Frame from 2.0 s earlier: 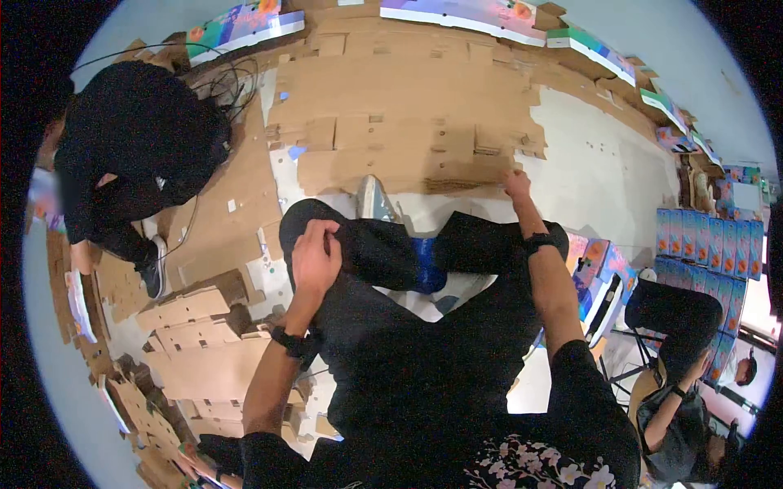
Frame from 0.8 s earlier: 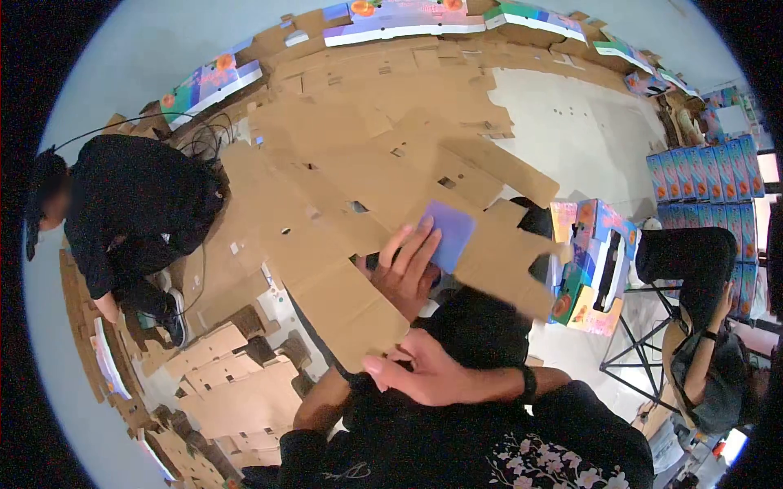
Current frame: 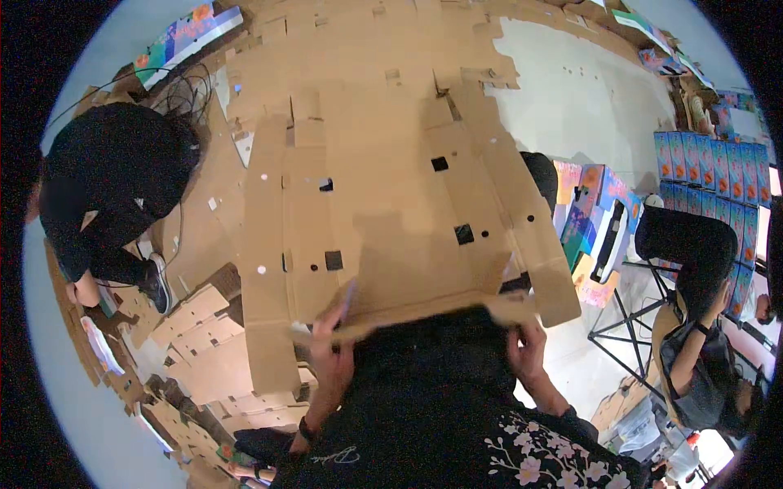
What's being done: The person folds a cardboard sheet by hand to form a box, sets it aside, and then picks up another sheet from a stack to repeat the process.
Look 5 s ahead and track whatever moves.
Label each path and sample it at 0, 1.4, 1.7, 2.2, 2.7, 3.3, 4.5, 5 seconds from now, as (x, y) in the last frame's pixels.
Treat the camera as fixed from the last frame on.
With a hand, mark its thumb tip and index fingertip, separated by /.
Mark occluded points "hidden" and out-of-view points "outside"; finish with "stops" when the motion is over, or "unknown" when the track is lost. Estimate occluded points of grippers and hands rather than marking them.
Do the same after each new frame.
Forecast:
printed cardboard peach box: (391, 214) (382, 209) (403, 215) (408, 233) (408, 228) (407, 216) (409, 212) (409, 198)
left hand: (356, 328)/(341, 306) (304, 270)/(249, 235) (326, 283)/(325, 246) (350, 334)/(375, 294) (344, 329)/(362, 284) (344, 251)/(317, 225) (342, 230)/(344, 213) (341, 244)/(336, 219)
right hand: (511, 327)/(508, 318) (475, 269)/(500, 219) (500, 271)/(490, 238) (499, 331)/(462, 285) (479, 296)/(491, 241) (472, 242)/(490, 208) (479, 216)/(478, 207) (478, 220)/(480, 192)

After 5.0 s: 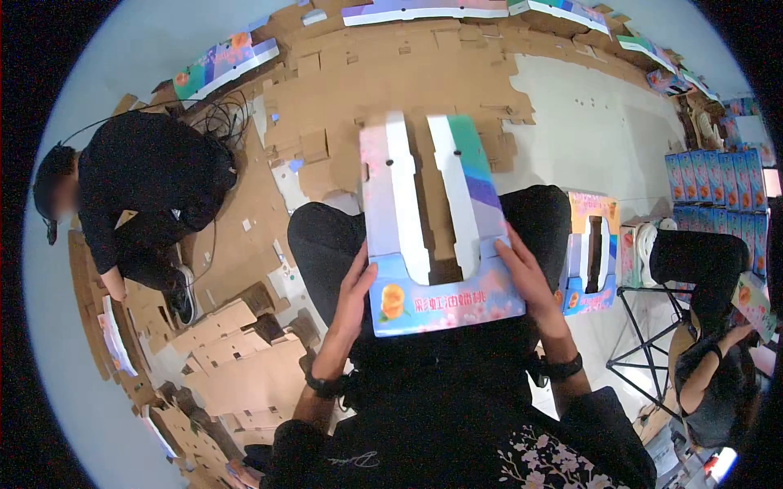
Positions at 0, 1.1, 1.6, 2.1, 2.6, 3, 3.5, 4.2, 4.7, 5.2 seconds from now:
printed cardboard peach box: (436, 226) (464, 102) (433, 232) (424, 245) (427, 242) (427, 209) (430, 203) (426, 200) (426, 196) (424, 188)
left hand: (373, 264)/(369, 243) (280, 127)/(319, 89) (372, 232)/(377, 211) (333, 307)/(307, 284) (389, 327)/(369, 287) (388, 270)/(371, 231) (389, 276)/(373, 226) (384, 274)/(370, 226) (390, 260)/(368, 222) (392, 274)/(384, 226)
right hand: (496, 245)/(499, 221) (482, 252)/(550, 150) (507, 224)/(486, 188) (522, 307)/(539, 276) (490, 310)/(509, 264) (473, 268)/(486, 259) (493, 204)/(486, 205) (476, 212)/(473, 207) (495, 251)/(498, 220) (483, 204)/(485, 190)

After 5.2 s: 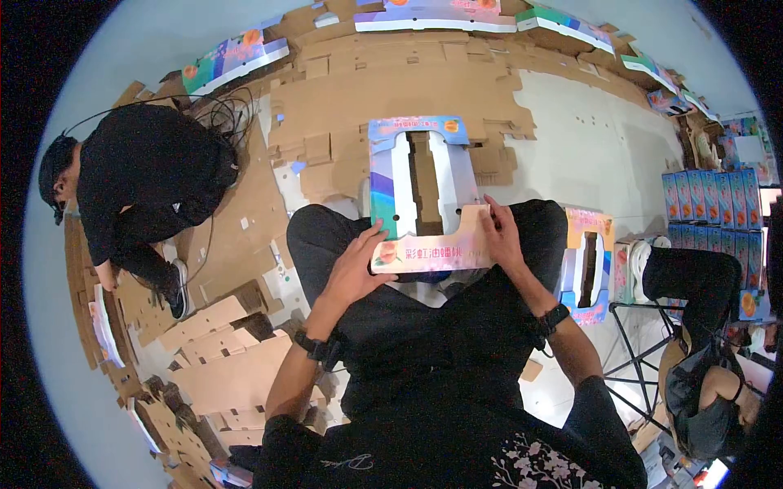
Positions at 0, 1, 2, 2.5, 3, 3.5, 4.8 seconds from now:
printed cardboard peach box: (426, 196) (414, 178) (439, 234) (438, 233) (440, 233) (432, 192) (608, 249)
left hand: (390, 279)/(384, 231) (395, 255)/(390, 221) (405, 289)/(389, 251) (406, 284)/(389, 257) (396, 244)/(398, 241) (402, 250)/(361, 220) (355, 252)/(356, 247)
right hand: (482, 214)/(485, 201) (464, 211)/(465, 191) (504, 241)/(523, 211) (500, 222)/(496, 220) (493, 227)/(492, 215) (515, 234)/(528, 209) (574, 192)/(582, 183)

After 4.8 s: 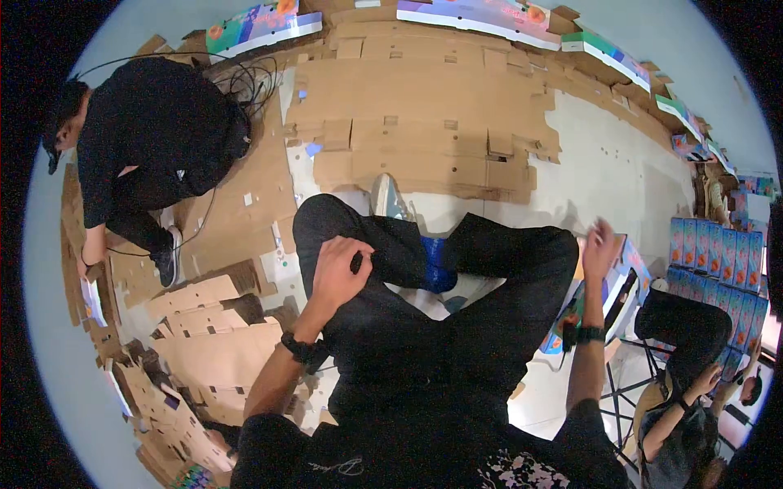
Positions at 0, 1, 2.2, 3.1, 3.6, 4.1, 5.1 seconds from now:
printed cardboard peach box: (422, 122) (426, 102) (429, 296) (431, 291) (423, 287) (433, 278) (440, 263)
left hand: (366, 257)/(368, 251) (367, 250)/(367, 247) (391, 399)/(405, 373) (386, 368)/(378, 325) (320, 348)/(298, 321) (325, 332)/(315, 298) (391, 300)/(363, 247)
right hand: (591, 227)/(600, 219) (524, 131)/(529, 135) (530, 352)/(536, 341) (578, 341)/(566, 316) (540, 352)/(558, 307) (513, 339)/(560, 279) (497, 304)/(530, 254)

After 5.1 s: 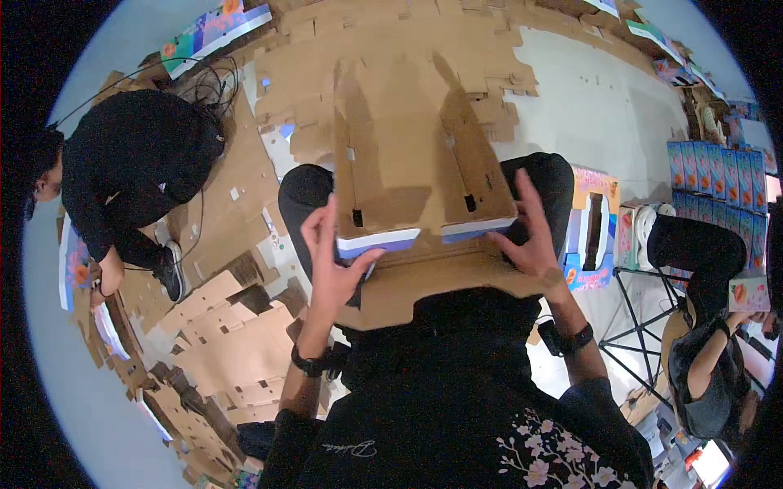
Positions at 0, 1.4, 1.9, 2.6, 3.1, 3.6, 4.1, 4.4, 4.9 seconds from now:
printed cardboard peach box: (418, 202) (432, 218) (432, 214) (432, 212) (432, 212) (430, 211) (481, 136) (481, 178) (410, 18)
left hand: (377, 252)/(338, 202) (332, 232)/(340, 219) (357, 231)/(361, 207) (331, 223)/(342, 205) (358, 223)/(363, 204) (364, 235)/(355, 205) (353, 206)/(385, 99) (375, 197)/(413, 113) unknown
right hand: (490, 238)/(514, 179) (502, 248)/(516, 227) (504, 233)/(507, 217) (505, 229)/(507, 218) (509, 228)/(507, 216) (482, 229)/(476, 219) (571, 242)/(568, 161) (604, 249)/(609, 188) (609, 63)/(598, 21)

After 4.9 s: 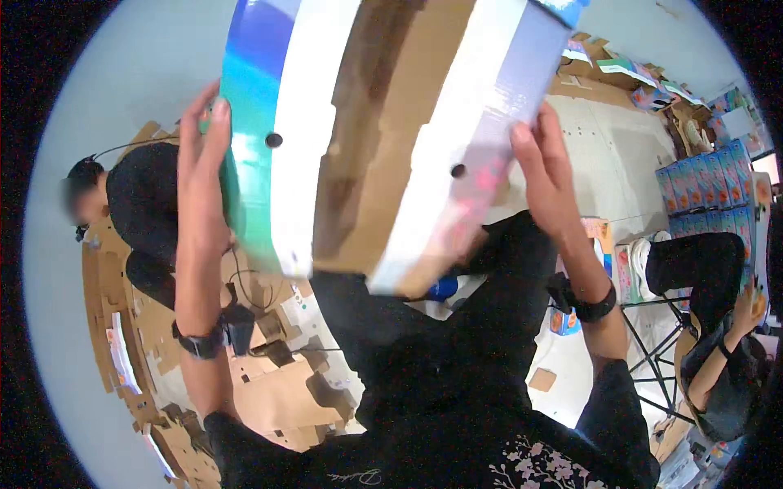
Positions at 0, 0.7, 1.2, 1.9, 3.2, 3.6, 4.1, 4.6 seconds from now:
printed cardboard peach box: (385, 134) (436, 255) (434, 277) (432, 278) (431, 251) (430, 253) (431, 251) (437, 183)
left hand: (222, 102)/(229, 85) (366, 229)/(377, 230) (419, 318)/(414, 262) (374, 342)/(354, 315) (382, 266)/(357, 240) (377, 251)/(381, 244) (380, 260)/(377, 256) (440, 265)/(379, 226)
right hand: (514, 129)/(513, 95) (495, 222)/(492, 208) (464, 296)/(467, 253) (517, 325)/(527, 285) (493, 244)/(503, 223) (484, 238)/(482, 233) (481, 243)/(481, 231) (464, 244)/(482, 205)

